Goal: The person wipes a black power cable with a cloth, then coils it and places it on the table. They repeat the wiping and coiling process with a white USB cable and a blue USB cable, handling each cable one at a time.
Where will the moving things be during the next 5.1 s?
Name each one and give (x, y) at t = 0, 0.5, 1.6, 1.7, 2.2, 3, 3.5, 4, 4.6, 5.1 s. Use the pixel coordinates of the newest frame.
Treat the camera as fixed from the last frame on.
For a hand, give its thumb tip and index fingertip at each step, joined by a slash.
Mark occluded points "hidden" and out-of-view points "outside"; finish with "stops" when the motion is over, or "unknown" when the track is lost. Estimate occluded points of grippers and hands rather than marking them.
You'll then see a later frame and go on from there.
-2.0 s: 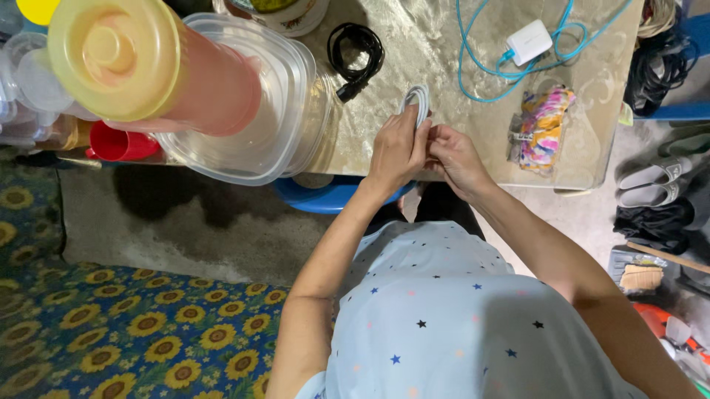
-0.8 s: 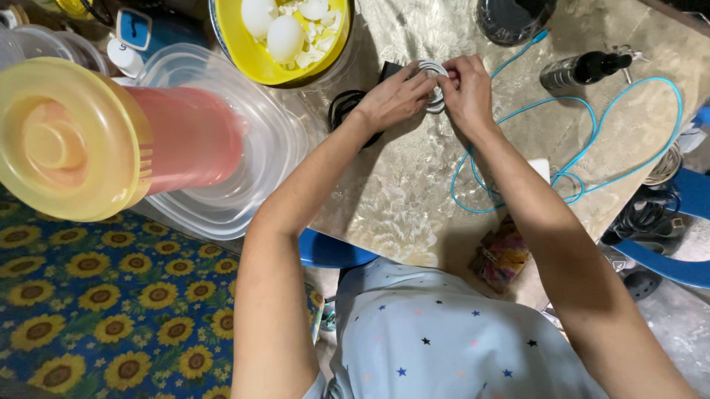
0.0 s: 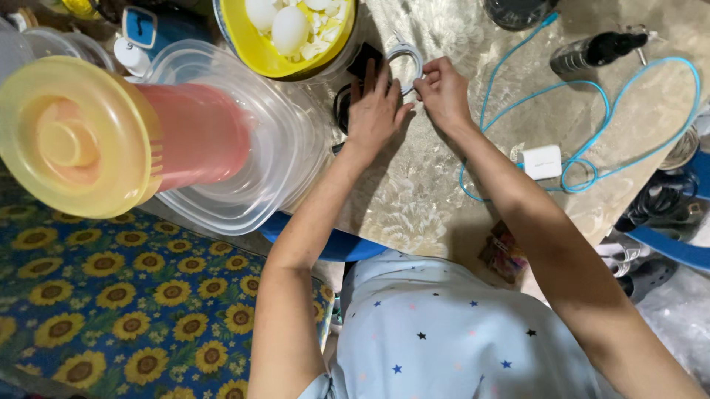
coiled white USB cable: (404, 69) (408, 50) stops
blue USB cable: (582, 150) (557, 127) (547, 151) (551, 156) (571, 172) (563, 177) (564, 185) (570, 193) (568, 185) (582, 170)
white charger plug: (543, 162) (539, 161) (511, 137) (497, 141) (476, 195) hidden hidden (480, 203) (492, 212) (481, 198)
multicolored and gray cloth: (505, 253) (505, 253) (586, 243) (590, 247) (522, 232) (503, 242) (492, 229) (517, 214) (504, 255) (531, 251)
left hand: (411, 105)/(395, 84) (436, 110)/(426, 76) (531, 143)/(517, 123) (509, 141)/(498, 125) (487, 198)/(492, 173) (452, 197)/(462, 175) (457, 200)/(466, 176) (460, 196)/(476, 175) (479, 220)/(494, 185) (483, 224)/(487, 188)
right hand: (414, 79)/(423, 68) (555, 144)/(556, 132) (603, 229)/(582, 212) (616, 235)/(598, 213) (494, 237)/(529, 217) (471, 241)/(524, 222) (472, 246)/(503, 214) (524, 195)/(499, 185) (484, 227)/(499, 208) (506, 225)/(530, 210)

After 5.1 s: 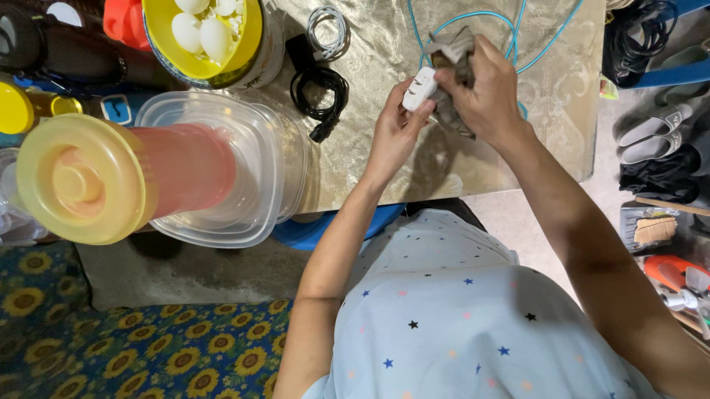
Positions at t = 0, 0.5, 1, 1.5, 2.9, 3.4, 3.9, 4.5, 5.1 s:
blue USB cable: (510, 33) (499, 47) (499, 45) (504, 31) (508, 56) (501, 59) (475, 79) (474, 80) (470, 71)
white charger plug: (419, 89) (406, 91) (412, 89) (418, 87) (421, 157) (427, 183) (385, 183) (370, 168) (352, 151)
multicolored and gray cloth: (453, 78) (439, 115) (423, 106) (464, 94) (463, 112) (450, 115) (530, 68) (527, 87) (492, 137)
left hand: (429, 104)/(419, 77) (409, 107)/(404, 72) (410, 115)/(410, 72) (422, 107)/(408, 71) (434, 158)/(426, 134) (434, 143)/(437, 151) (396, 150)/(395, 157) (387, 131)/(386, 128) (408, 102)/(420, 109)
right hand: (431, 78)/(448, 59) (432, 135)/(429, 86) (418, 137)/(412, 87) (437, 104)/(451, 63) (488, 69)/(452, 95) (460, 72)/(438, 99) (549, 26)/(520, 49) (548, 47)/(524, 54) (465, 118)/(472, 110)

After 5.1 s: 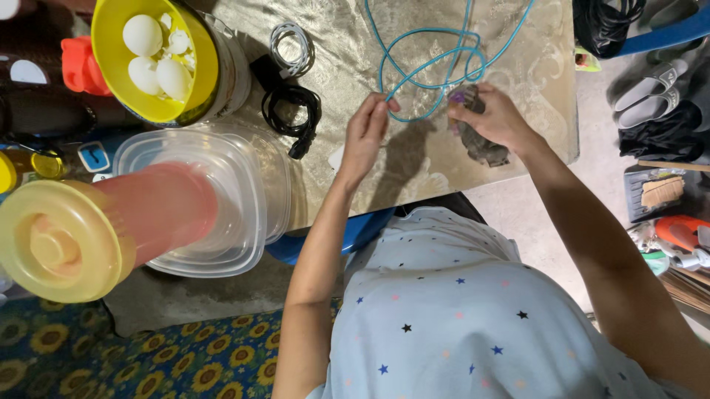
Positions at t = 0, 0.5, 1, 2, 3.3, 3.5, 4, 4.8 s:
blue USB cable: (444, 64) (420, 61) (351, 16) (443, 76) (470, 73) (471, 69) (482, 25) (475, 30)
white charger plug: (337, 158) (355, 160) (344, 156) (351, 161) stops
multicolored and gray cloth: (477, 126) (469, 120) (468, 95) (464, 36) (501, 37) (503, 35) (443, 78) (450, 73)
left hand: (385, 105)/(398, 109) (333, 111)/(346, 115) (315, 118)/(328, 123) (406, 137)/(409, 143) (403, 147)/(407, 156) (409, 138)/(414, 135) (431, 107)/(435, 115) (417, 123)/(421, 137)

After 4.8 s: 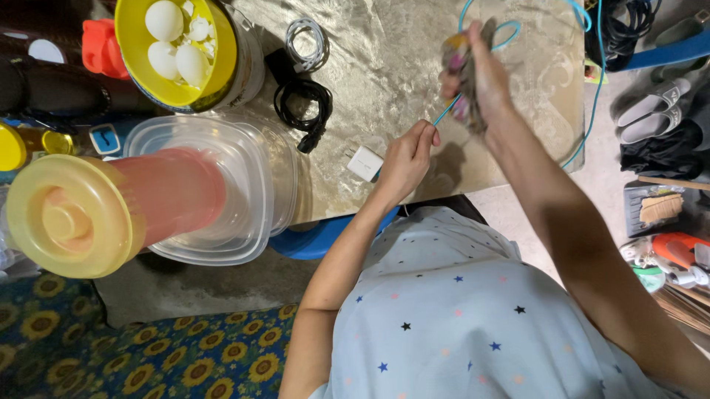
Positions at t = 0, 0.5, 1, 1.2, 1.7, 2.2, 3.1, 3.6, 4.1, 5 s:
blue USB cable: (494, 39) (458, 83) (488, 71) (488, 60) (468, 99) (447, 94) (475, 84) (479, 87) (476, 89) (447, 109)
multicolored and gray cloth: (465, 80) (464, 85) (568, 36) (537, 40) (480, 75) (450, 92) (525, 46) (506, 48) (512, 47) (459, 92)
left hand: (429, 128)/(432, 142) (420, 129)/(425, 143) (390, 125)/(395, 137) (402, 109)/(399, 86) (451, 117)/(444, 119) (430, 119)/(426, 128) (402, 138)/(399, 152) (456, 111)/(454, 98) (450, 116)/(446, 127) (436, 124)/(434, 137)
right hand: (481, 23)/(459, 61) (493, 22)/(467, 50) outside/(579, 2) outside/(549, 9) (500, 18)/(472, 50) (491, 29)/(448, 63) outside/(529, 19) outside/(505, 21) outside/(513, 23) (492, 39)/(458, 70)

